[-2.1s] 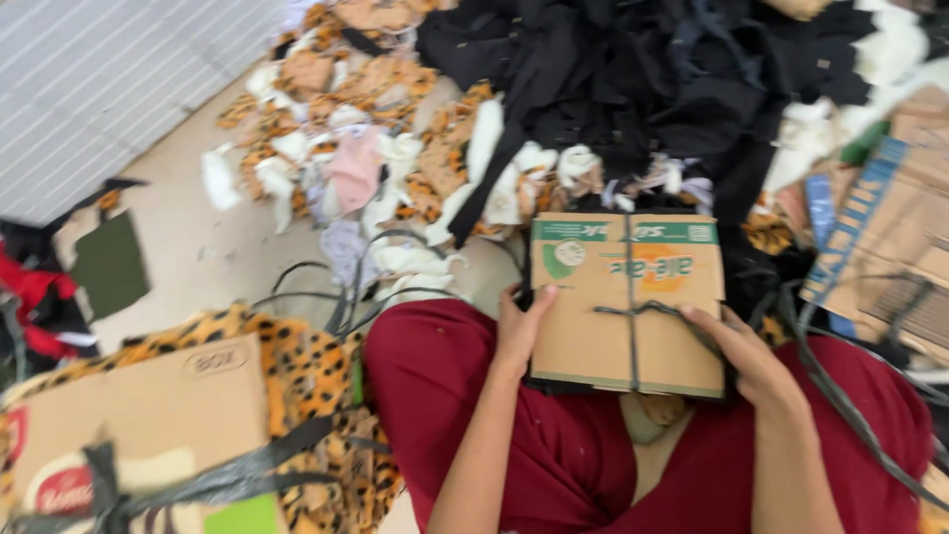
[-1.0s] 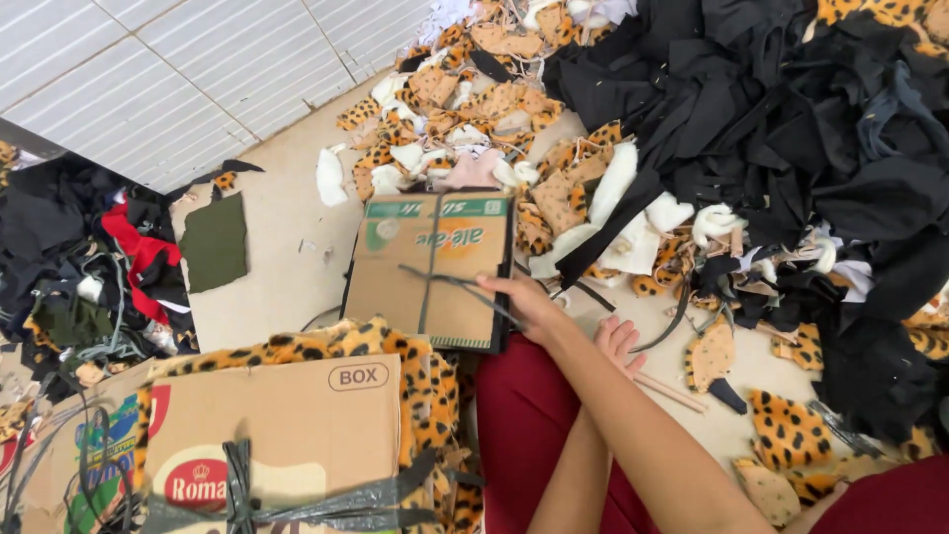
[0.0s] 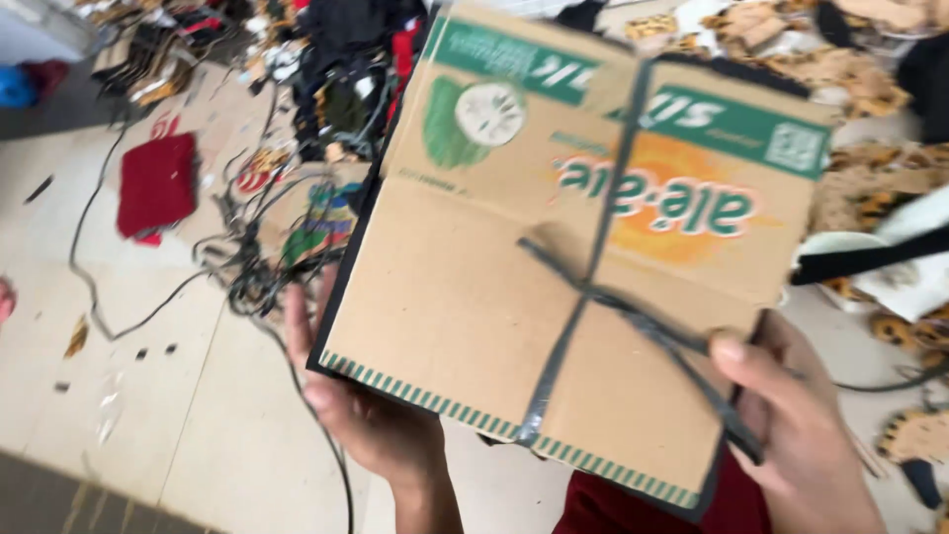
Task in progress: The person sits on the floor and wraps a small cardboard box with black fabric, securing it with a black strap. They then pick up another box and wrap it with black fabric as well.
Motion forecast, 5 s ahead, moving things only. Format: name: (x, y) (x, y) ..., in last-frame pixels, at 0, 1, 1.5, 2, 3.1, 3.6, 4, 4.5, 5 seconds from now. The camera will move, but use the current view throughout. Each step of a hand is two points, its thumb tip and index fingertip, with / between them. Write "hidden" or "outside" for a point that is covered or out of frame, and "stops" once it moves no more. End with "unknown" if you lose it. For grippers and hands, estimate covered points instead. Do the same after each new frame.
tied ale-ale cardboard and black fabric bundle: (578, 255) (511, 283) (491, 265) (455, 253) hidden hidden hidden hidden hidden
left hand: (308, 388)/(291, 296) (334, 335)/(323, 299) (463, 271)/(383, 244) (375, 243)/(360, 222) outside outside outside outside outside
right hand: (719, 347)/(683, 275) (625, 360)/(605, 298) (660, 369)/(682, 287) (600, 369)/(653, 263) outside outside outside outside outside

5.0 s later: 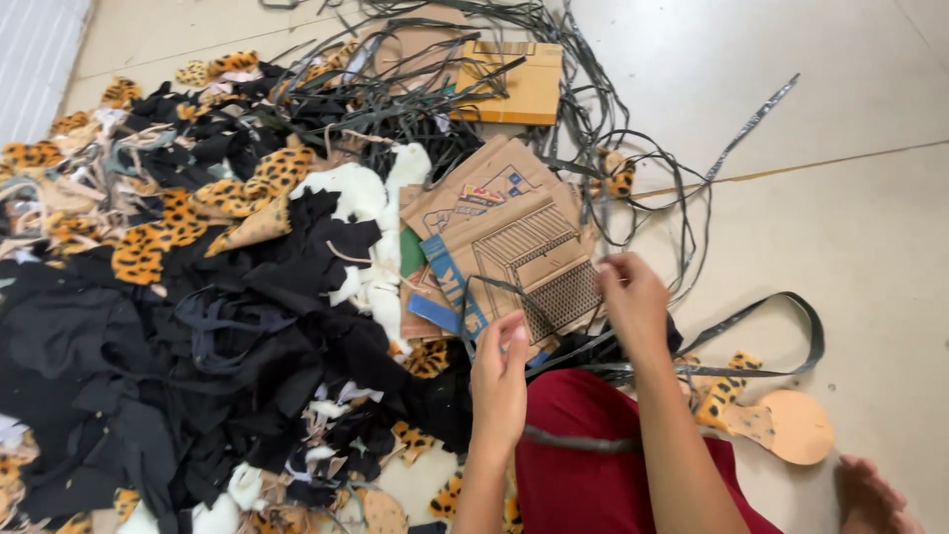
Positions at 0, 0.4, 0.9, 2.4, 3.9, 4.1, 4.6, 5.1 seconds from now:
long black plastic strap: (571, 441) (492, 397) outside outside outside outside (374, 467) outside
left hand: (517, 331)/(523, 316) (381, 322)/(399, 335) outside outside outside outside unknown
right hand: (604, 273)/(599, 275) (530, 340)/(521, 349) (573, 284)/(575, 285) (339, 501)/(328, 497) (538, 517)/(525, 524) (562, 439)/(554, 438) (656, 261)/(663, 271) (407, 523)/(380, 456)

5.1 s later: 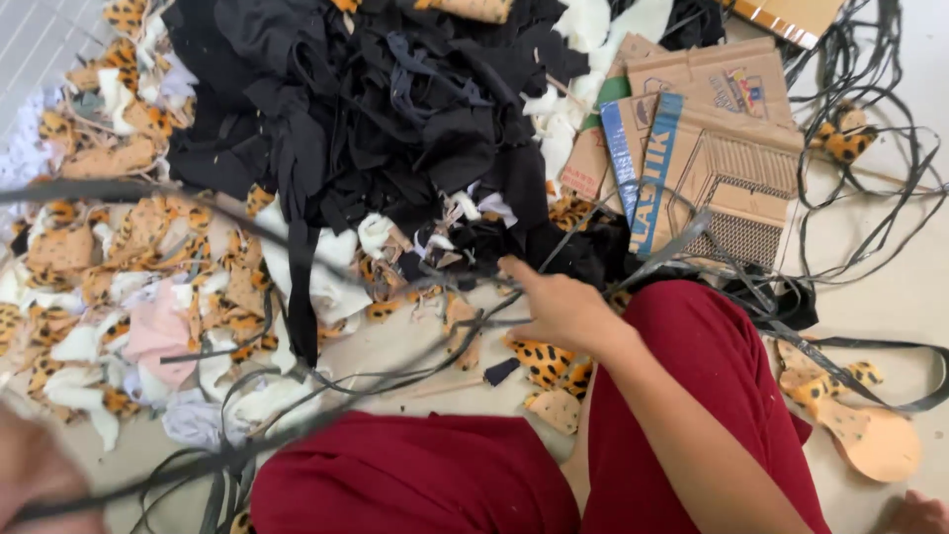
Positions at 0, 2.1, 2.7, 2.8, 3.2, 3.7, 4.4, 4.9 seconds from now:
long black plastic strap: (408, 371) (528, 287) (475, 350) (475, 351) (472, 362) (483, 358) (477, 358) (482, 366)
pale tan spotted fabric scrap: (461, 329) (461, 329) (461, 329) (461, 329) (453, 326) (504, 319) (459, 282) (424, 254)
orange leopard-print fabric scrap: (546, 362) (546, 362) (546, 362) (546, 362) (546, 362) (546, 362) (528, 359) (384, 215)
left hand: (103, 423)/(95, 411) (454, 361)/(447, 334) (402, 383)/(392, 376) (393, 384)/(386, 378) (424, 388)/(426, 383) (443, 381)/(425, 379) (421, 364)/(409, 367) (289, 381)/(246, 431)
right hand: (512, 327)/(507, 263) (809, 174)/(806, 167) (576, 302)/(571, 309) (556, 304)/(550, 304) (478, 335)/(453, 321) (513, 338)/(523, 328) (543, 356)/(545, 344) (417, 272)/(438, 202)

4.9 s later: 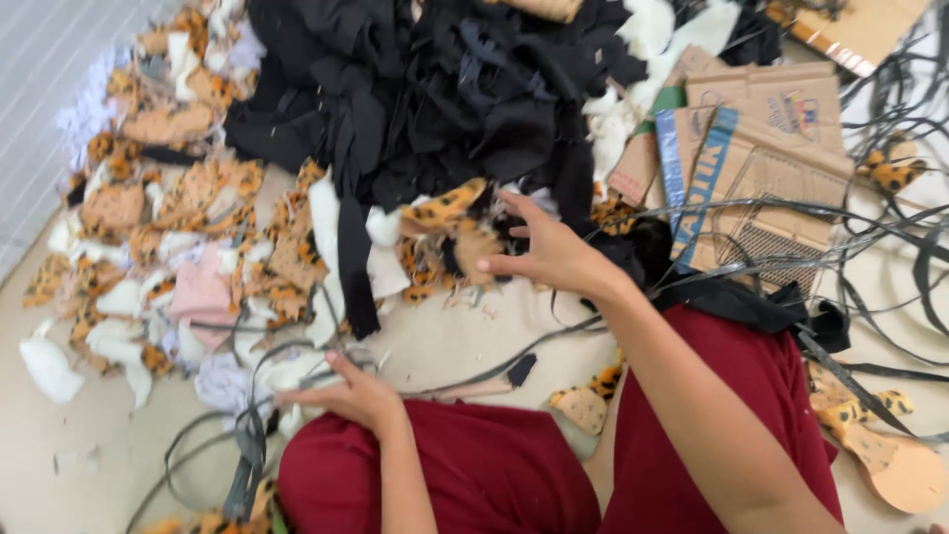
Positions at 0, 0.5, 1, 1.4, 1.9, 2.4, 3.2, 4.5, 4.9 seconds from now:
cardboard piece with blue stripe and crate drawing: (762, 205) (762, 214) (825, 184) (854, 117) (521, 358) (519, 349) stops
pale tan spotted fabric scrap: (474, 249) (411, 198) stops
orange leopard-print fabric scrap: (442, 208) (433, 185) stops
left hand: (331, 358)/(284, 401) (659, 215)/(651, 181) (748, 168)/(729, 148) (644, 155)/(630, 132) (436, 370)/(432, 364) (440, 358)/(434, 352) (546, 387)/(516, 342) (425, 318)/(419, 300) (438, 315)/(437, 300)
right hand: (481, 264)/(500, 200) (843, 186)/(869, 178) (900, 208)/(924, 193) outside (575, 308)/(574, 299) (575, 308)/(577, 290) (660, 241)/(689, 235) (537, 177)/(559, 162) (552, 155)/(575, 168)

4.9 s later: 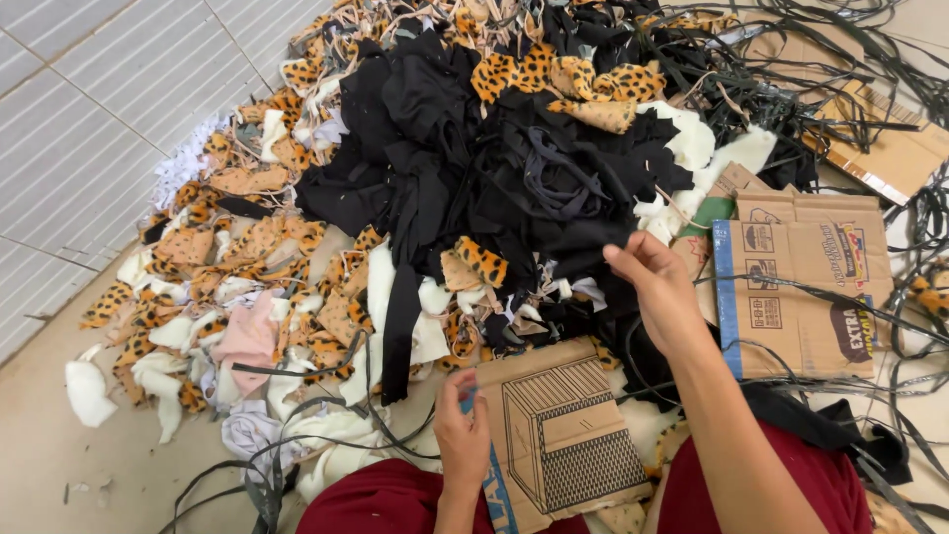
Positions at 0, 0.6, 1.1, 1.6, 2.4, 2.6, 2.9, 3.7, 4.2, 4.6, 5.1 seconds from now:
black fabric scrap with narrow tail: (596, 245) (555, 435) (515, 382) (501, 385) (512, 373) stops
left hand: (478, 389)/(478, 374) (535, 420)/(532, 412) (473, 386)/(474, 374) (456, 393)/(452, 380) (515, 405)/(515, 366) (516, 405)/(515, 366) (516, 407)/(516, 366) (517, 406)/(517, 366) (518, 405)/(516, 365) (517, 407)/(513, 367) (516, 402)/(508, 363)
right hand: (607, 252)/(628, 266) (569, 437)/(568, 432) (567, 350)/(570, 343) (560, 351)/(560, 339) (581, 360)/(580, 351) (577, 356)/(573, 346) (579, 347)/(571, 343) (562, 358)/(565, 345) (578, 354)/(584, 334) (586, 347)/(595, 333) (594, 323)/(603, 315)

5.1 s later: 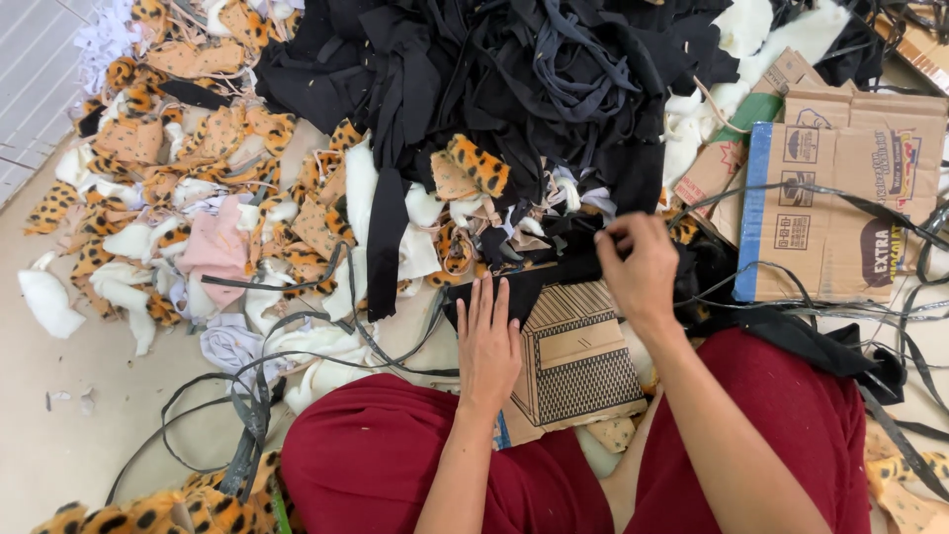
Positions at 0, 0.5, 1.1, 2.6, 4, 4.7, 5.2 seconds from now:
black fabric scrap with narrow tail: (515, 292) (498, 317) (498, 317) (498, 317) (498, 317) (498, 317) (479, 321)
triangular black fabric scrap: hidden (662, 167) (576, 350) (552, 364) (566, 304) (561, 308) (559, 310)
left hand: (512, 318)/(506, 278) (514, 314)/(506, 277) (519, 347)/(535, 328) (532, 348)/(533, 322) (537, 300)/(524, 299) (533, 312)/(526, 306) (475, 306)/(470, 298)
right hand: (604, 236)/(616, 227) (686, 173)/(697, 170) (572, 351)/(561, 332) (576, 336)/(578, 338) (601, 280)/(603, 266) (591, 295)/(600, 277) (513, 159)/(505, 137)

